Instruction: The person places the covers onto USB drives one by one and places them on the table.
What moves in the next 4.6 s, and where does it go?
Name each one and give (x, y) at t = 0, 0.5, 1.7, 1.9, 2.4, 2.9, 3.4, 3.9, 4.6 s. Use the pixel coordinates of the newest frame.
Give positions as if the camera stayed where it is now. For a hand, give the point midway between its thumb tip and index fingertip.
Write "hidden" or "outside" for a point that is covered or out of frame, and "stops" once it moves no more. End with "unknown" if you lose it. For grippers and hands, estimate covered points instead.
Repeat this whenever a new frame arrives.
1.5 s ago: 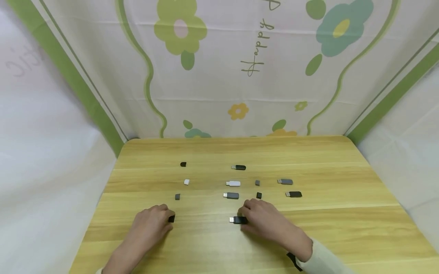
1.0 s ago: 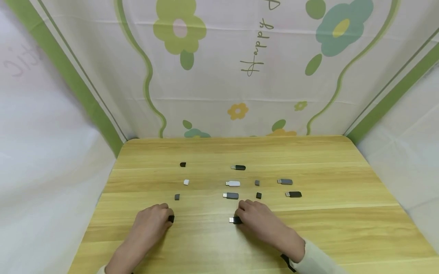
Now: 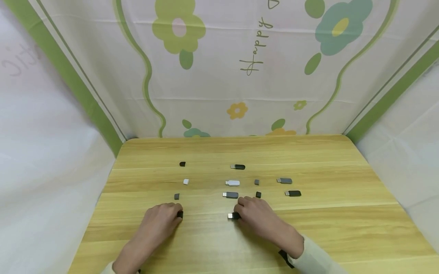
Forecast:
black rectangular USB drive: (236, 216) (231, 214) (221, 210) (220, 211) (218, 212) (218, 213) (219, 215) (219, 216) (216, 217)
black square USB cap: (180, 215) (188, 213) (207, 210) (208, 211) (209, 212) (209, 213) (211, 215) (211, 216) (208, 217)
left hand: (178, 221) (187, 219) (207, 214) (208, 214) (209, 215) (209, 216) (209, 218) (210, 219) (207, 221)
right hand: (239, 219) (234, 217) (224, 214) (223, 213) (221, 215) (218, 216) (218, 218) (219, 219) (214, 220)

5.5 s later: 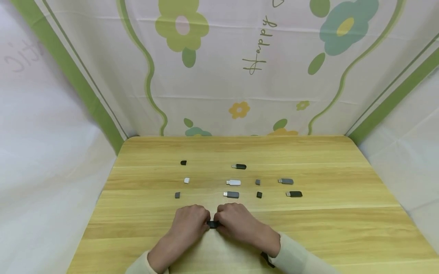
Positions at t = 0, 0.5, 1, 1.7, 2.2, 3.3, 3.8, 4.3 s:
left hand: (206, 229) (204, 228) (203, 223) (186, 202) (177, 200) (176, 200) (175, 198) (179, 196)
right hand: (217, 227) (217, 228) (219, 217) (229, 198) stops

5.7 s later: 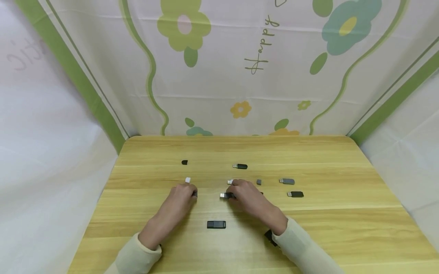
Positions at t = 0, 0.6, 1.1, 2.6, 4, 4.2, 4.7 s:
gray USB drive: (228, 196) (222, 196) (220, 197) (218, 198) stops
gray USB cap: (194, 194) (201, 195) (204, 196) (208, 198) (210, 199) stops
left hand: (194, 200) (202, 201) (205, 200) (209, 202) stops
right hand: (228, 199) (222, 201) (220, 201) (217, 203) stops

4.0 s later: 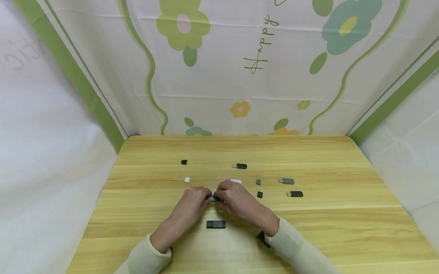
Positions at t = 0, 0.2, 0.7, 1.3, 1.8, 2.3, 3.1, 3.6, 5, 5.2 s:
left hand: (210, 202) (210, 202) (210, 203) (210, 204) (208, 208) (207, 211) (203, 211) (199, 199) (185, 183) (185, 183)
right hand: (215, 202) (215, 202) (215, 203) (216, 204) (216, 206) (217, 210) (220, 211) (226, 193) (234, 185) (234, 185)

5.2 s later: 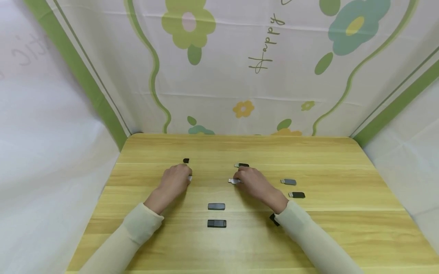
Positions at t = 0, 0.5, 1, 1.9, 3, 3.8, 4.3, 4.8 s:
white USB drive: (235, 181) (235, 181) (235, 182) (231, 183) (224, 184) (221, 184) stops
white USB cap: (190, 178) (190, 178) (190, 177) (199, 178) (209, 183) (212, 183) stops
left hand: (187, 182) (187, 182) (187, 180) (198, 184) (210, 187) (213, 187) stops
right hand: (235, 184) (236, 185) (236, 185) (232, 185) (224, 187) (222, 187) stops

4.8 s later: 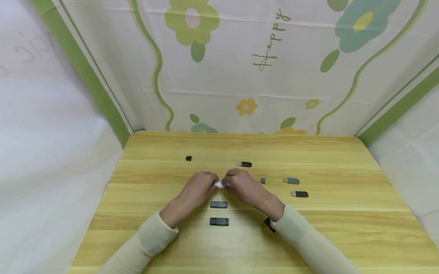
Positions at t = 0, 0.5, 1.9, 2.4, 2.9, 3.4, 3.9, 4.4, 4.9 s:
left hand: (218, 187) (218, 188) (216, 190) (214, 191) (213, 191) (212, 193) (194, 171) (183, 161) (186, 163)
right hand: (223, 188) (223, 188) (220, 190) (219, 193) (220, 193) (227, 192) (238, 174) (243, 166) (245, 168)

